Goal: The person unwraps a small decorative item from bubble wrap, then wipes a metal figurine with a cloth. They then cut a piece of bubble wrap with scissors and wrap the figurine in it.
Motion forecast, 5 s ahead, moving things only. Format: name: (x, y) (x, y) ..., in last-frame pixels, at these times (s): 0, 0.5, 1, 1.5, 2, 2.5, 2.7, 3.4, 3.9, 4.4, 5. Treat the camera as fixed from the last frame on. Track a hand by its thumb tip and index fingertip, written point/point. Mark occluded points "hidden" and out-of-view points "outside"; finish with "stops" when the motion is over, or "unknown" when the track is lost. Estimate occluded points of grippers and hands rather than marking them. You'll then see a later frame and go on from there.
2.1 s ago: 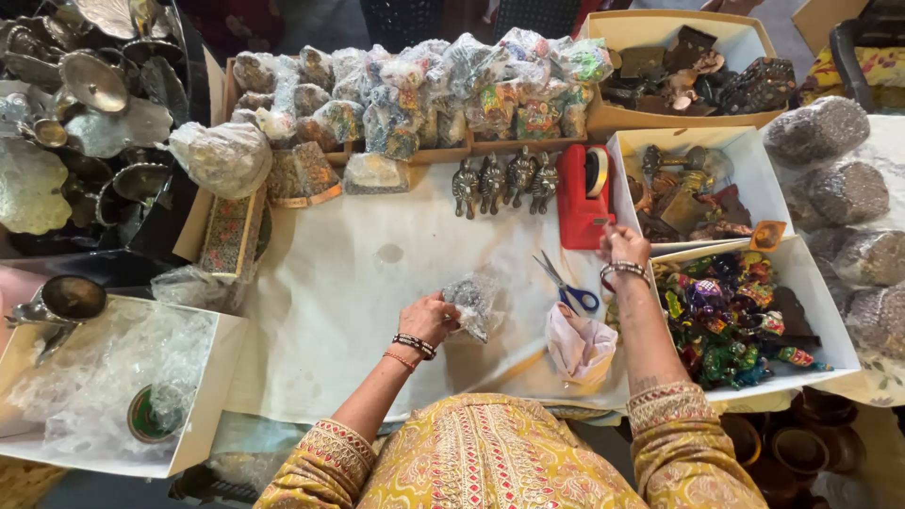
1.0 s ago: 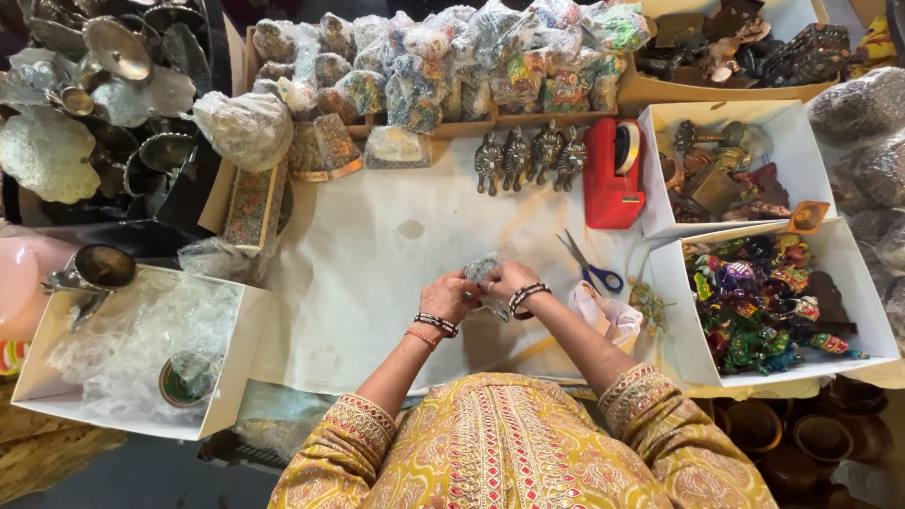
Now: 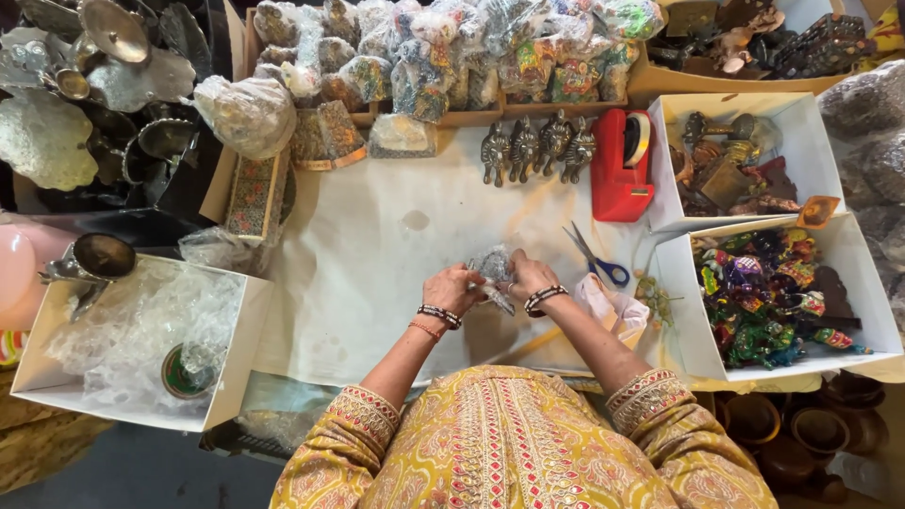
left hand: (485, 296)/(481, 284) (485, 295)/(480, 284) (483, 297)/(480, 285) (487, 297)/(479, 288) (464, 291)/(463, 279) (484, 306)/(479, 299) (485, 305)/(479, 298) (475, 318)/(476, 304) (488, 318)/(469, 296) (475, 311)/(470, 283) (482, 267)/(482, 249)
right hand: (498, 285)/(514, 264) (519, 289)/(530, 265) (504, 299)/(500, 294) (521, 293)/(518, 282) (497, 304)/(489, 296) (498, 304)/(490, 295) (494, 309)/(489, 297) (495, 304)/(490, 295) (494, 306)/(488, 296) (495, 310)/(490, 285) (502, 279)/(502, 258)

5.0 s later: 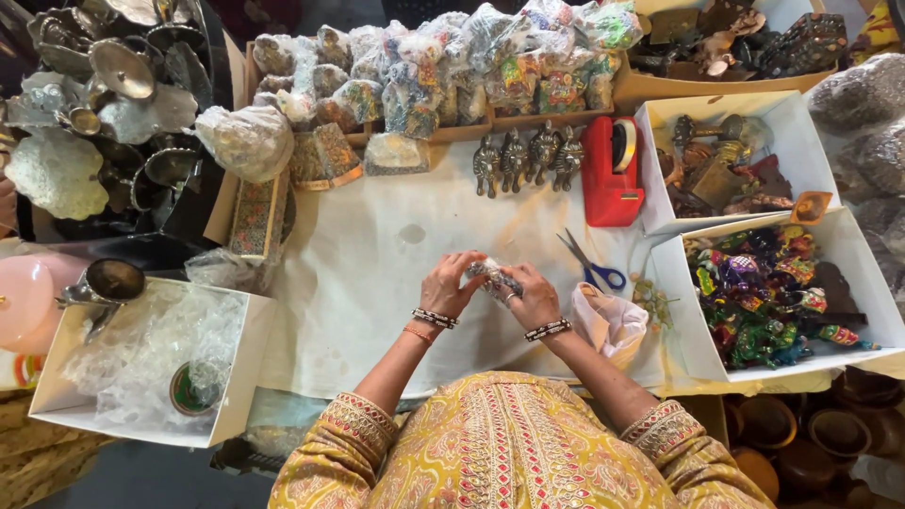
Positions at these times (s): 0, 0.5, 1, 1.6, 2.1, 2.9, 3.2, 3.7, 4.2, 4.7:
left hand: (482, 277)/(481, 259) (495, 274)/(498, 264) (494, 276)/(494, 259) (493, 281)/(495, 263) (491, 283)/(492, 265) (496, 286)/(499, 267) (494, 286)/(494, 264) (495, 283)/(494, 262) (495, 282)/(495, 260) (488, 280)/(484, 259)
right hand: (503, 288)/(502, 268) (506, 284)/(507, 266) (638, 176)/(643, 172) (624, 168)/(623, 181) (620, 204)/(618, 213) (544, 241)/(541, 240) (498, 266)/(503, 272) (502, 270)/(509, 275) (501, 273)/(510, 269) (510, 282)/(509, 263)

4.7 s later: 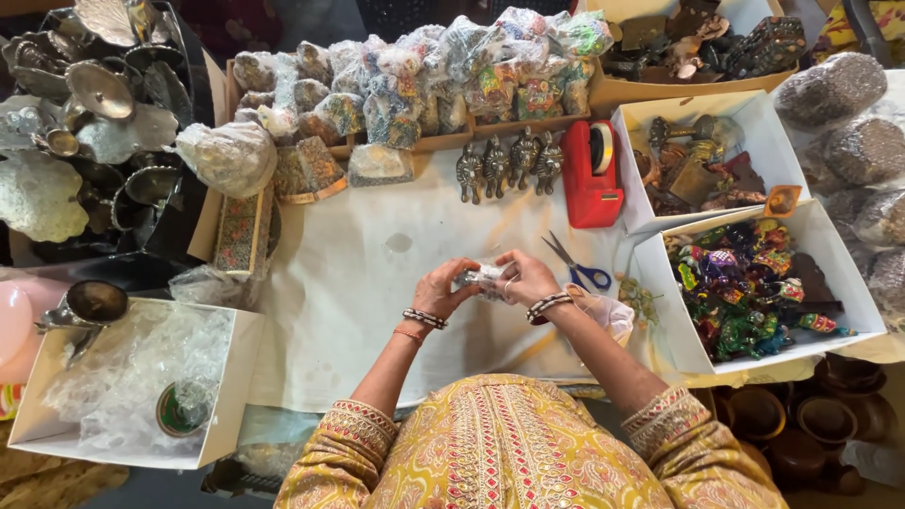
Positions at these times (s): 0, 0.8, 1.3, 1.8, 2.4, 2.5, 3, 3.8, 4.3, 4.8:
small bubble-wrapped metal figurine: (486, 279) (471, 308) (472, 294) (481, 301) (469, 306) (469, 307) (472, 305) (477, 307) (473, 305) (471, 301)
left hand: (479, 289)/(474, 267) (457, 328)/(446, 293) (466, 303)/(459, 273) (467, 307)/(464, 296) (453, 312)/(439, 281) (452, 313)/(449, 300) (457, 294)/(451, 288) (455, 296)/(451, 297) (456, 299)/(453, 294) (461, 293)/(462, 289)
right hand: (500, 290)/(499, 270) (501, 304)/(498, 313) (490, 312)/(492, 290) (492, 319)/(489, 288) (479, 301)/(480, 295) (479, 305)/(479, 299) (478, 302)/(479, 294) (501, 276)/(493, 276) (482, 296)/(480, 293) (477, 311)/(478, 302)

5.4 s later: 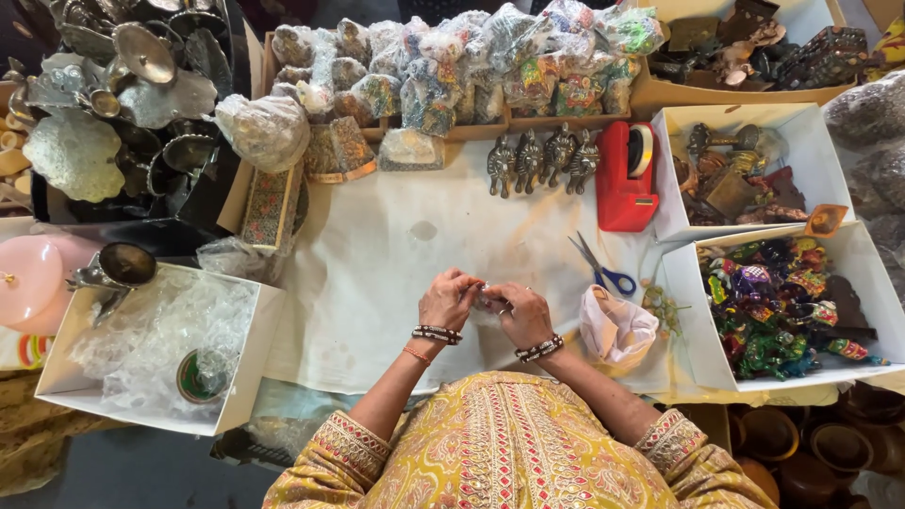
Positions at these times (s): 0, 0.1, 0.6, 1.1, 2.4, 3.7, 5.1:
left hand: (478, 286)/(478, 284) (478, 286)/(480, 286) (482, 300)/(484, 286) stops
right hand: (493, 302)/(491, 292) (492, 300)/(488, 290) (497, 300)/(496, 291) (540, 267)/(536, 265) (642, 175)/(650, 176) (635, 210)/(635, 217) (492, 296)/(500, 292)

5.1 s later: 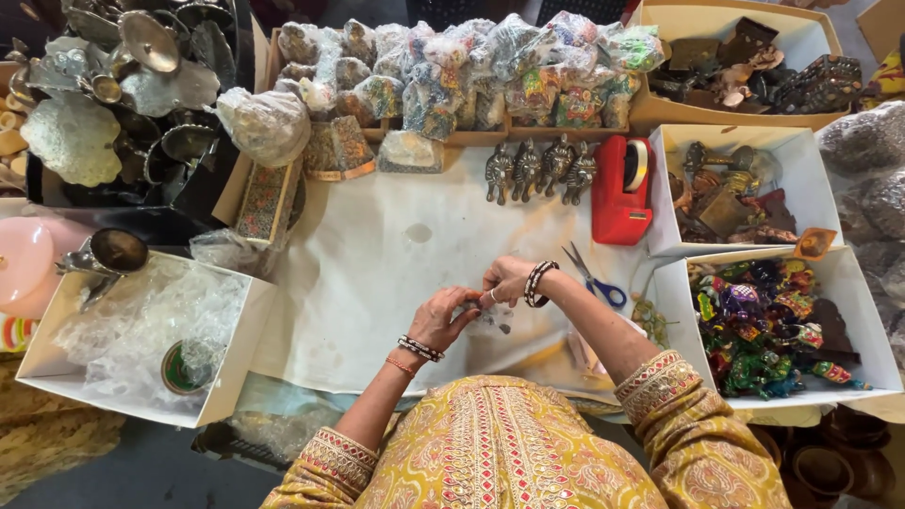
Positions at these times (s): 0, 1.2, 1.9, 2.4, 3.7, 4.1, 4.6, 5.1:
small bubble-wrapped metal figurine: (491, 314) (489, 315) (458, 296) (440, 285) (455, 311) (459, 317) (470, 329) (486, 293)
left hand: (476, 311)/(475, 296) (472, 315)/(471, 298) (435, 292)/(433, 286) (414, 281)/(413, 289) (455, 321)/(444, 296) (460, 330)/(438, 292) (458, 360)/(458, 325) (474, 311)/(467, 286)
right hand: (485, 304)/(493, 300) (487, 305)/(485, 303) (527, 280)/(525, 275) (517, 310)/(513, 304) (474, 310)/(473, 295) (472, 315)/(464, 301) (495, 329)/(502, 318) (505, 291)/(505, 282)

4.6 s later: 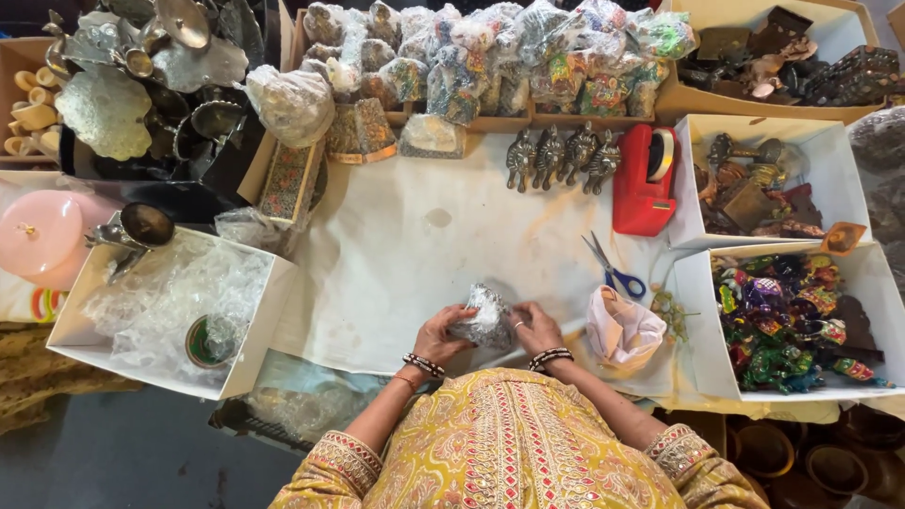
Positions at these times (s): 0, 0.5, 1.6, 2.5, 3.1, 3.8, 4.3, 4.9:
small bubble-wrapped metal figurine: (486, 315) (504, 280) (495, 281) (502, 287) stops
left hand: (474, 346)/(475, 311) (492, 297)/(484, 272) (491, 301)/(495, 283) (485, 307)/(490, 290) (484, 310)/(489, 293) (485, 308)/(488, 293) (490, 314)/(495, 299) (493, 317)/(499, 300)
right hand: (511, 316)/(518, 305) (522, 278)/(522, 269) (497, 309)/(502, 286) (669, 190)/(681, 183) (663, 191)/(661, 197) (660, 231)/(665, 228) (517, 288)/(516, 287) (507, 306)/(521, 301)

